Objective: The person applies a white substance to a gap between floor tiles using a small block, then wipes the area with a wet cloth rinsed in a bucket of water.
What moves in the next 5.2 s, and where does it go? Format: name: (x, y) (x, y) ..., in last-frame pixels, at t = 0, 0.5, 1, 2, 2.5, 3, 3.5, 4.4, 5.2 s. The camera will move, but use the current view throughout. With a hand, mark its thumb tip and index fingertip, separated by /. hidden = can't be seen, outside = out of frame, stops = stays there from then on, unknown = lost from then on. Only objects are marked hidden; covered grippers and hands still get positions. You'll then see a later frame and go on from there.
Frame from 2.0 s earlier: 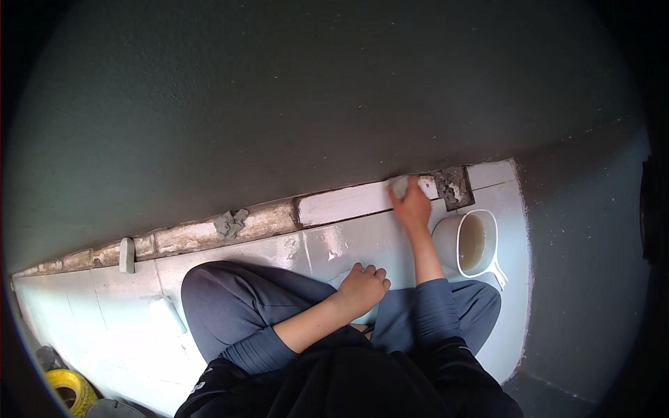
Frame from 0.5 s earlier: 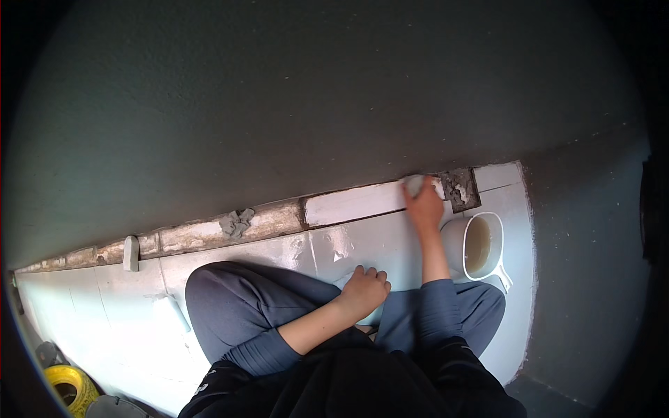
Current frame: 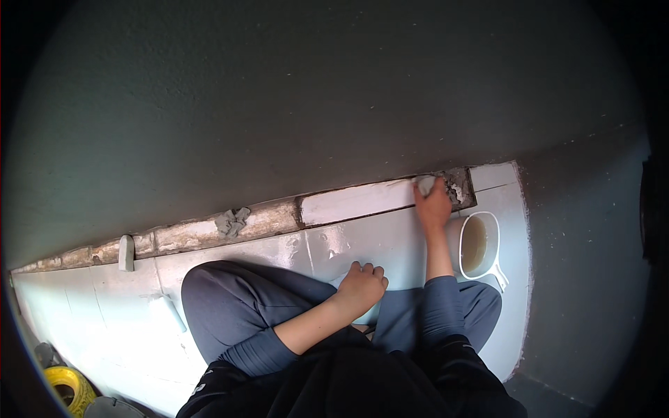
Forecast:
small grey rubbing block: (425, 186) (394, 194) (372, 195) (391, 191) (386, 193) (382, 192) (369, 197) (386, 196) (359, 195)
left hand: (370, 289)/(374, 283) (369, 291)/(373, 285) (357, 291)/(361, 282) (326, 289)/(324, 278) (330, 290)/(330, 282) (336, 290)/(338, 280) (341, 289)/(343, 280) (336, 284)/(337, 277) (321, 286)/(320, 278)
right hand: (413, 187)/(431, 184) (391, 197)/(410, 187) (367, 200)/(386, 186) (373, 193)/(395, 183) (367, 196)/(389, 184) (361, 195)/(384, 183) (356, 199)/(380, 185) (371, 198)/(394, 189) (341, 201)/(362, 184)

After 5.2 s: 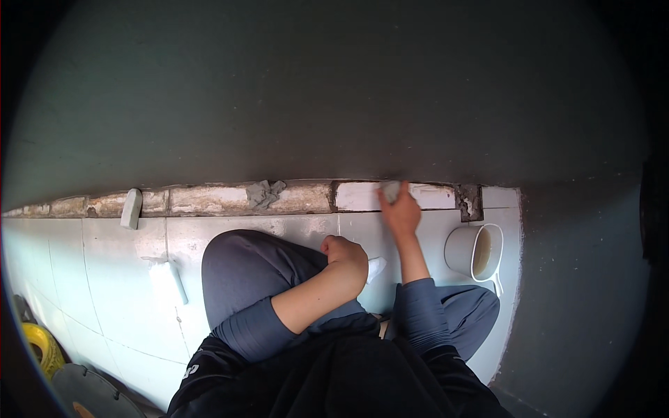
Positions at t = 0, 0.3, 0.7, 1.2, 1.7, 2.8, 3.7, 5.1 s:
small grey rubbing block: (391, 191) (350, 190) (339, 190) (348, 188) (365, 191) (360, 201) (353, 199) (351, 204)
right hand: (374, 193)/(395, 182) (347, 193)/(368, 181) (339, 192)/(361, 181) (343, 191)/(365, 183) (358, 194)/(380, 184) (354, 206)/(373, 196) (355, 204)/(369, 184) (358, 215)/(351, 194)

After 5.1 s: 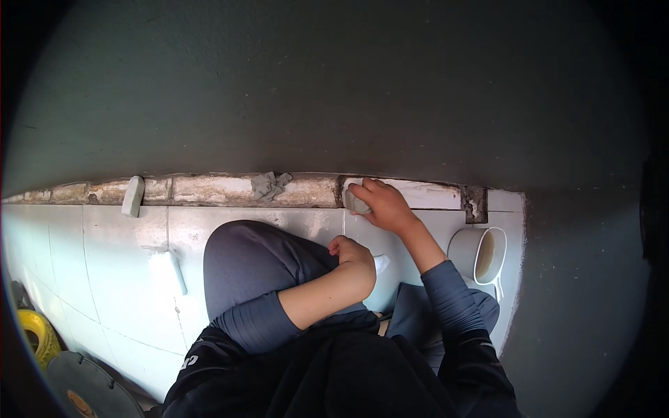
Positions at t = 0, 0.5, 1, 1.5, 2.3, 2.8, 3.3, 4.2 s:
small grey rubbing block: (356, 200) (371, 200) (367, 198) (370, 199) (370, 198) (345, 198) (351, 199) (367, 197)
right hand: (363, 212)/(357, 190) (369, 215)/(372, 188) (363, 207)/(365, 186) (369, 210)/(366, 191) (366, 209)/(364, 189) (351, 210)/(348, 189) (356, 210)/(353, 191) (363, 209)/(361, 190)

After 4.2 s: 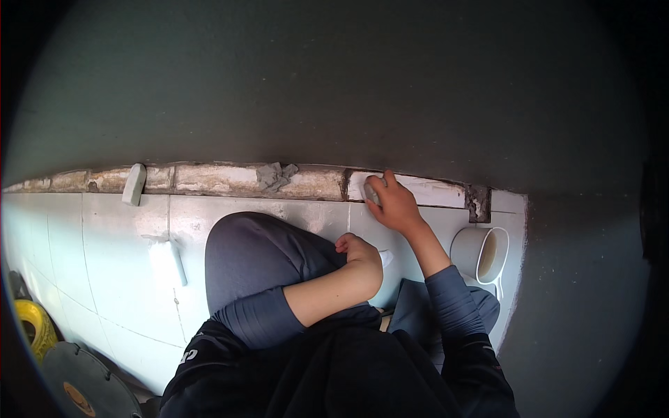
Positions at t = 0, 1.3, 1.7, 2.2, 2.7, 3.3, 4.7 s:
small grey rubbing block: (372, 191) (353, 189) (387, 191) (389, 198) (393, 198) (367, 196) (414, 192)
right hand: (368, 204)/(367, 184) (356, 200)/(353, 180) (384, 202)/(383, 183) (389, 208)/(383, 191) (396, 209)/(387, 194) (387, 209)/(369, 198) (408, 197)/(416, 183)

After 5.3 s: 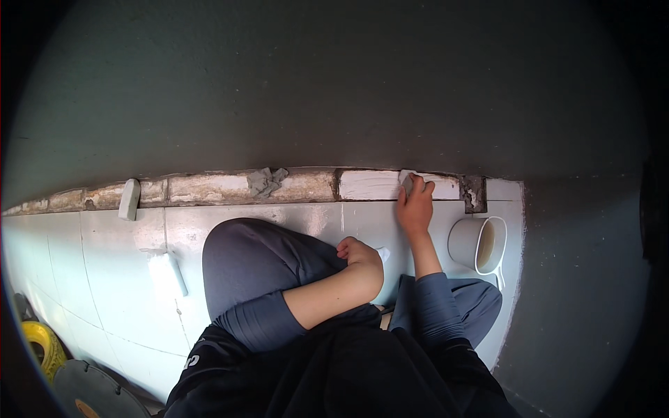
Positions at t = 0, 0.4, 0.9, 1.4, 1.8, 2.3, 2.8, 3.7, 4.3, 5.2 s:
small grey rubbing block: (408, 183) (389, 181) (393, 192) (383, 191) (342, 185) (354, 184) (362, 194) (420, 189) (424, 183) (413, 187)
left hand: (354, 277)/(353, 267) (353, 275)/(351, 265) (349, 275)/(349, 264) (351, 277)/(350, 266) (350, 281)/(350, 273) (347, 282)/(350, 273) (349, 282)/(348, 273) (350, 281)/(351, 272) (351, 281)/(355, 271) (386, 273)/(378, 269)
right hand: (402, 191)/(409, 175) (387, 191)/(394, 175) (391, 200)/(397, 183) (381, 201)/(387, 182) (352, 199)/(357, 176) (358, 196)/(364, 176) (364, 207)/(368, 186) (412, 197)/(421, 181) (417, 189)/(427, 172) (409, 199)/(414, 180)

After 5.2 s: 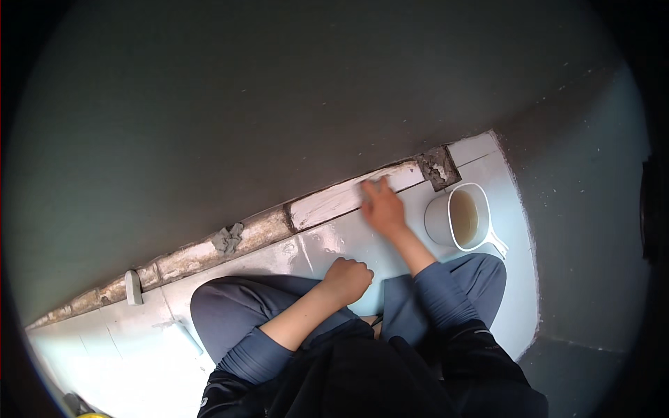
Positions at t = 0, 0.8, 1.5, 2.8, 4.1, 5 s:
small grey rubbing block: (368, 190) (388, 180) (389, 179) (376, 180) (398, 178) (380, 174)
right hand: (369, 203)/(366, 183) (386, 191)/(385, 171) (392, 194)/(386, 175) (376, 189)/(379, 173) (391, 182)/(405, 167) (370, 179)/(389, 171)

